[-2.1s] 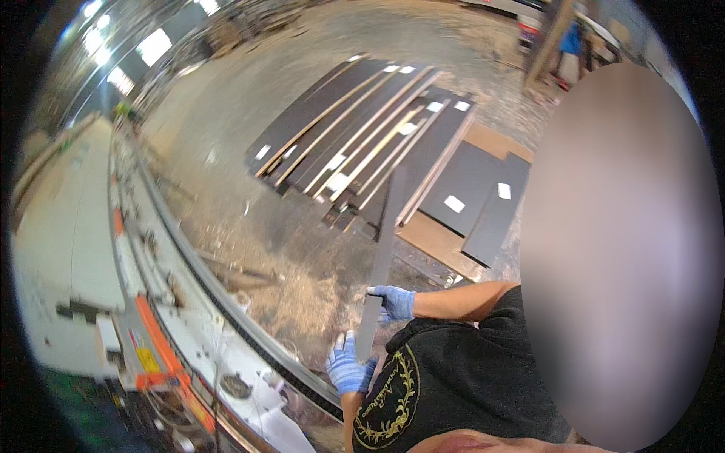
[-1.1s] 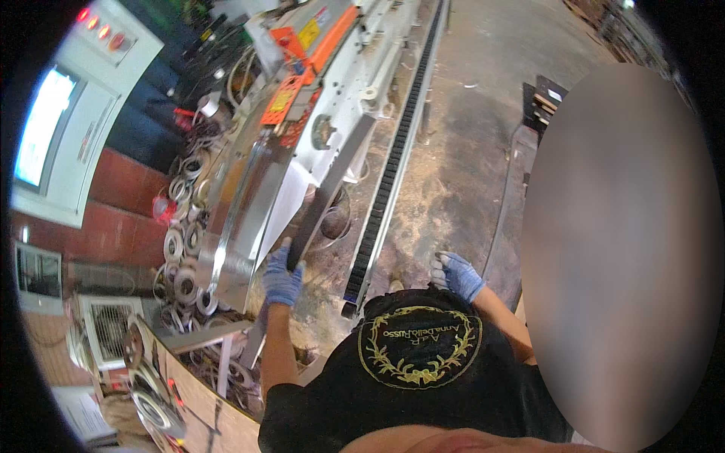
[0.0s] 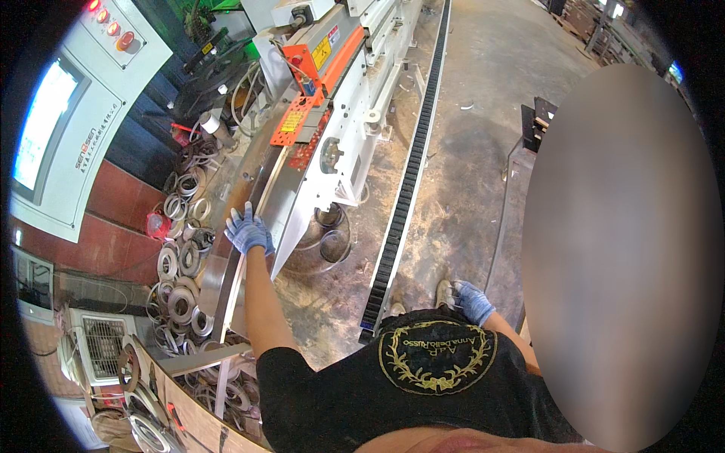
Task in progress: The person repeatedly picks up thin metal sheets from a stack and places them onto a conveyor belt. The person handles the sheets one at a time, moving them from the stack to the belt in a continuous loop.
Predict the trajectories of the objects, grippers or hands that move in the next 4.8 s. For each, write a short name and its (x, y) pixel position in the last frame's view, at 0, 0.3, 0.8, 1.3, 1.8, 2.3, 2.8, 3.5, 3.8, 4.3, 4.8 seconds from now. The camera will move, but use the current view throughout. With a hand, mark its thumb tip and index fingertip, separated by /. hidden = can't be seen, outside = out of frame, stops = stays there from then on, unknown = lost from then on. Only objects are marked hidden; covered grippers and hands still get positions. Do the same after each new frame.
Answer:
long narrow dark strip: (258, 223) (247, 216) (248, 212) (248, 211) (255, 203) (274, 186) (302, 153) hidden hidden hidden hidden
short dark strip with white label: hidden hidden hidden hidden hidden (595, 246) (598, 243) (511, 249) (380, 304) (245, 257) (255, 208)
right hand: (457, 284)/(453, 282) (454, 283)/(450, 282) (454, 283)/(450, 282) (452, 282)/(448, 282) (453, 283)/(448, 283) (504, 276)/(499, 278) (556, 226)/(566, 225) (486, 253)/(490, 233) (436, 236)/(431, 219) (408, 283)/(402, 264) (436, 280)/(440, 260)

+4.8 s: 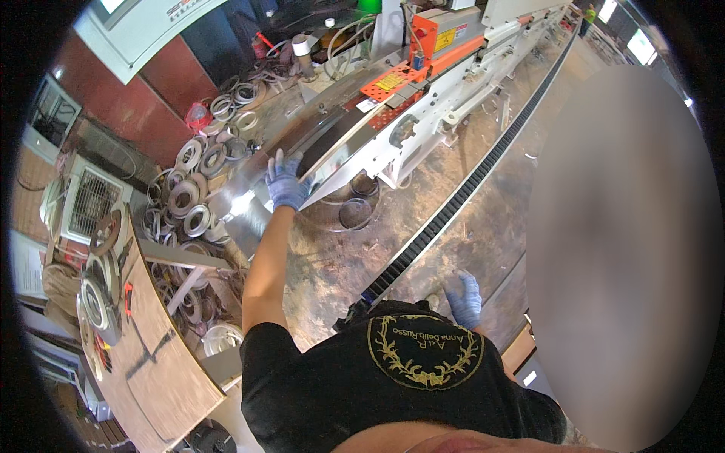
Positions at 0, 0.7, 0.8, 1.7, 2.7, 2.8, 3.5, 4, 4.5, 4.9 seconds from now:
short dark strip with white label: (323, 138) (343, 117) (346, 115) (367, 112) hidden hidden hidden hidden hidden hidden
medium dark strip with white label: (584, 325) (584, 325) (584, 325) (584, 325) (584, 335) (579, 332) (530, 240) (344, 169) (331, 139) (332, 136)
right hand: (446, 287)/(458, 272) (449, 294)/(461, 286) (450, 295)/(462, 287) (482, 320)/(490, 318) (552, 294)/(543, 295) (536, 294)/(526, 295) (439, 276)/(440, 265) (441, 298)/(439, 294) (449, 302)/(448, 298) (447, 297)/(445, 295)

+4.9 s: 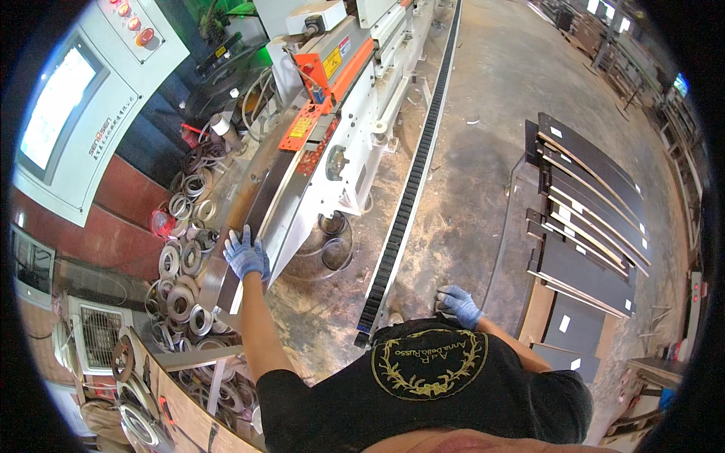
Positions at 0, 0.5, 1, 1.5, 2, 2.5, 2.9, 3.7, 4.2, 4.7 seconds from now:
medium dark strip with white label: (261, 206) (278, 195) (319, 169) (454, 123) (454, 123) hidden hidden hidden hidden hidden
long dark strip with white label: hidden hidden hidden (602, 220) (599, 247) (598, 259) (556, 264) (307, 272) (255, 269) (247, 243)
long dark strip with large white label: (602, 225) (602, 225) (602, 225) (598, 227) (593, 266) (591, 283) (576, 277) (577, 282) (574, 284) (584, 282)
long dark strip with label and two holes: hidden hidden hidden hidden (589, 256) (588, 274) (577, 271) (555, 266) stops
left hand: (258, 240)/(246, 226) (257, 234)/(247, 221) (285, 191)/(272, 178) (366, 254)/(352, 234) (487, 261)/(485, 232) (513, 280)/(524, 252) (423, 316)/(427, 283) (291, 422)/(271, 403) (239, 385)/(220, 369) (260, 254)/(249, 239)
right hand: (440, 294)/(438, 293) (449, 297)/(447, 292) (503, 268)/(499, 269) (549, 185)/(538, 190) (525, 268)/(521, 272) (557, 289)/(549, 279) (535, 288)/(530, 282) (542, 270)/(536, 268) stops

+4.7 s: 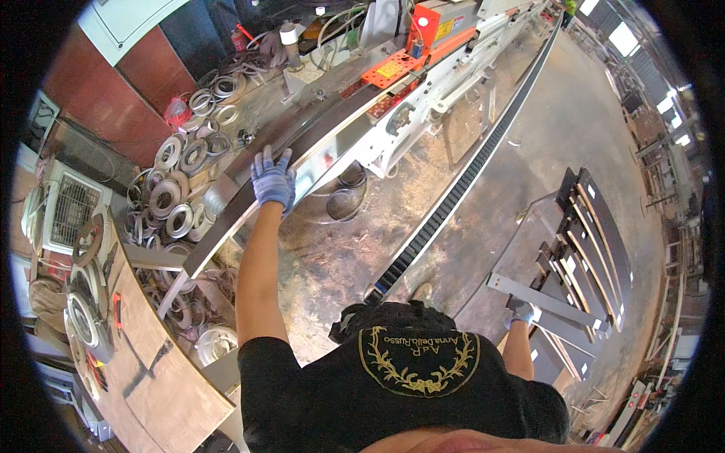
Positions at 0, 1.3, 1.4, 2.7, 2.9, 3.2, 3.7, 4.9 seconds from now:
long dark strip with white label: (292, 153) (387, 122) (387, 122) hidden hidden hidden hidden hidden
long dark strip with large white label: (561, 328) (566, 327) (566, 324) (515, 277) (449, 252) (351, 208) (316, 149) hidden
left hand: (293, 172)/(288, 152) (416, 212)/(419, 192) (424, 223)/(428, 203) (411, 278)/(418, 247) (361, 269)/(363, 240) (292, 246)/(281, 221) (285, 175)/(276, 155) unknown
right hand: (529, 298)/(525, 294) (505, 302)/(502, 306) (504, 302)/(501, 306) (423, 287)/(419, 272) (440, 284)/(435, 276) (444, 289)/(440, 283) stops

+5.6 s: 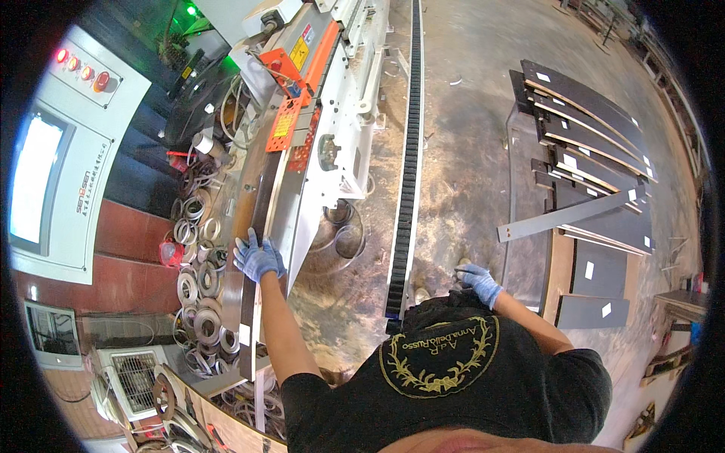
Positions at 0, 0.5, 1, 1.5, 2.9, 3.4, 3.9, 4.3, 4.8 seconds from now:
long dark strip with large white label: (257, 226) (271, 207) (327, 169) (327, 169) hidden hidden hidden hidden hidden
long dark strip with label and two holes: (572, 214) (572, 214) (581, 206) (584, 209) (253, 257) (267, 220) (262, 225) (265, 231) (255, 236)
wider dark board with white label: (589, 173) (589, 173) (589, 173) (589, 173) (589, 173) (589, 173) (593, 171) (590, 196) (555, 231)
left hand: (265, 239)/(250, 230) (276, 199)/(257, 188) (380, 252)/(367, 226) (425, 268)/(428, 231) (260, 270)/(247, 258) (260, 245)/(247, 233) (253, 254)/(239, 242) (264, 247)/(249, 233) (266, 243)/(249, 232)
right hand: (459, 274)/(456, 270) (504, 248)/(498, 253) (527, 209)/(526, 211) (458, 239)/(455, 230) (449, 266)/(445, 265) (508, 214)/(505, 214) (557, 161)/(549, 166) (558, 212)/(554, 211) (535, 248)/(525, 249)

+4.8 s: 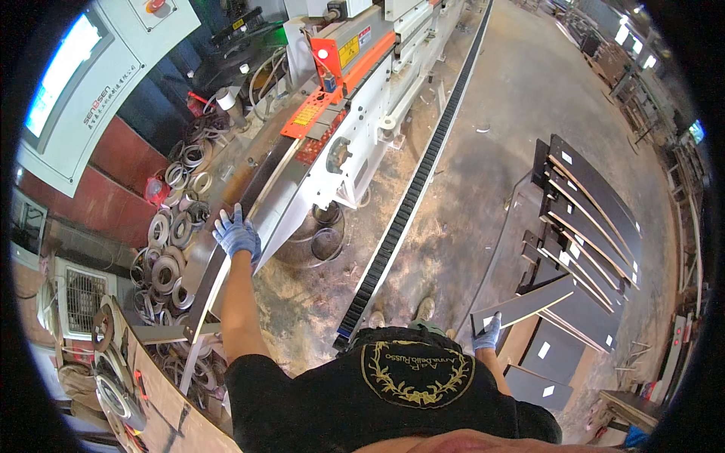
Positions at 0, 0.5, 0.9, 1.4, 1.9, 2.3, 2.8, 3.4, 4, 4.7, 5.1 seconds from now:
wider dark board with white label: (524, 305) (529, 309) (531, 300) (359, 236) (305, 286) (314, 278) (247, 232) (253, 202) (260, 187) (284, 158) (301, 137)
left hand: (248, 221)/(236, 205) (254, 213)/(243, 195) (322, 193)/(306, 172) (384, 263)/(378, 237) (300, 262)/(308, 252) (314, 273)/(307, 253) (233, 279)/(214, 255) (247, 246)/(233, 230) (255, 224)/(243, 209) (264, 193)/(253, 179) (319, 194)/(307, 172)
right hand: (499, 313)/(491, 310) (507, 319)/(501, 316) (490, 334)/(496, 331) (435, 312)/(442, 295) (405, 307)/(410, 275) (366, 328)/(362, 295) (256, 305)/(255, 278) (399, 310)/(386, 301) (404, 311)/(397, 302) (450, 297)/(444, 296) (537, 229)/(525, 231)

